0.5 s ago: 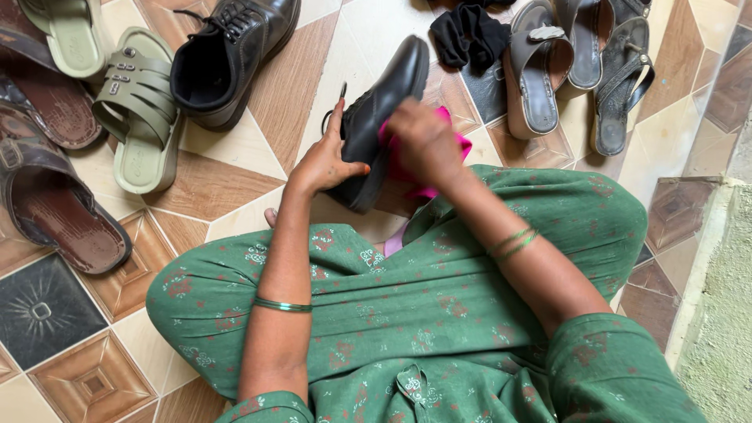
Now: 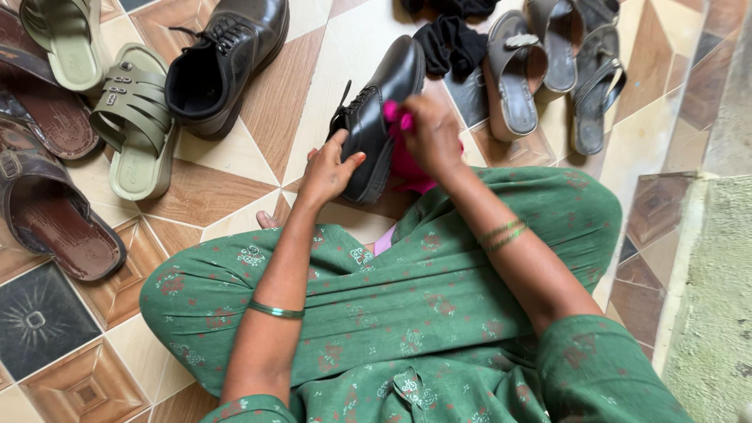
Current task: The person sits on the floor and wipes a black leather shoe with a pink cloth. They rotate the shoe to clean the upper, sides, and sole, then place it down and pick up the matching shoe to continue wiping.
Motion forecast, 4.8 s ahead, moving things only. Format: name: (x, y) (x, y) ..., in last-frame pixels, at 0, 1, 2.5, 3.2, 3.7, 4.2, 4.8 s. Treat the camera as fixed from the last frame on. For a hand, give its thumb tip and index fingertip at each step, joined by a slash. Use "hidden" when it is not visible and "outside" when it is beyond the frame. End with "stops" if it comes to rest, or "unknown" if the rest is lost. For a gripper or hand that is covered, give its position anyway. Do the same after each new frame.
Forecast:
black leather lace-up shoe: (378, 115) (348, 107) (353, 120) (342, 120) (340, 134) (346, 143) (328, 129)
pink cloth: (411, 147) (402, 165) (399, 130) (399, 101) (390, 128) (394, 142) (394, 160)
left hand: (363, 155)/(348, 142) (369, 151)/(348, 108) (371, 136)/(369, 105) (370, 142)/(364, 101) (381, 107)/(366, 66) (370, 90)/(347, 55) (346, 114)/(332, 108)
right hand: (399, 121)/(401, 109) (403, 171)/(386, 164) (389, 155)/(407, 110) (392, 119)/(387, 108) (397, 91)/(399, 72) (389, 55)/(402, 45) (351, 141)/(353, 120)

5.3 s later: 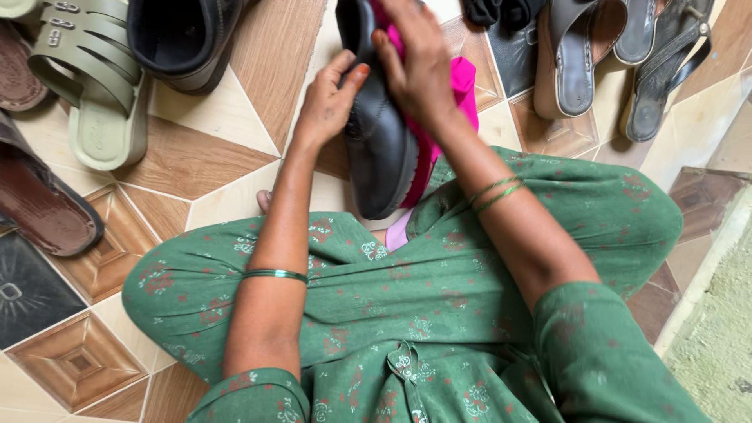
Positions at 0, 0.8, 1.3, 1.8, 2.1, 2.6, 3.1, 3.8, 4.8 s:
black leather lace-up shoe: (376, 118) hidden hidden (362, 176) (365, 144) (352, 123) (344, 120) (344, 126) (339, 124)
pink cloth: (441, 100) hidden hidden (386, 148) (405, 116) (375, 107) (382, 102) (384, 96) (391, 102)

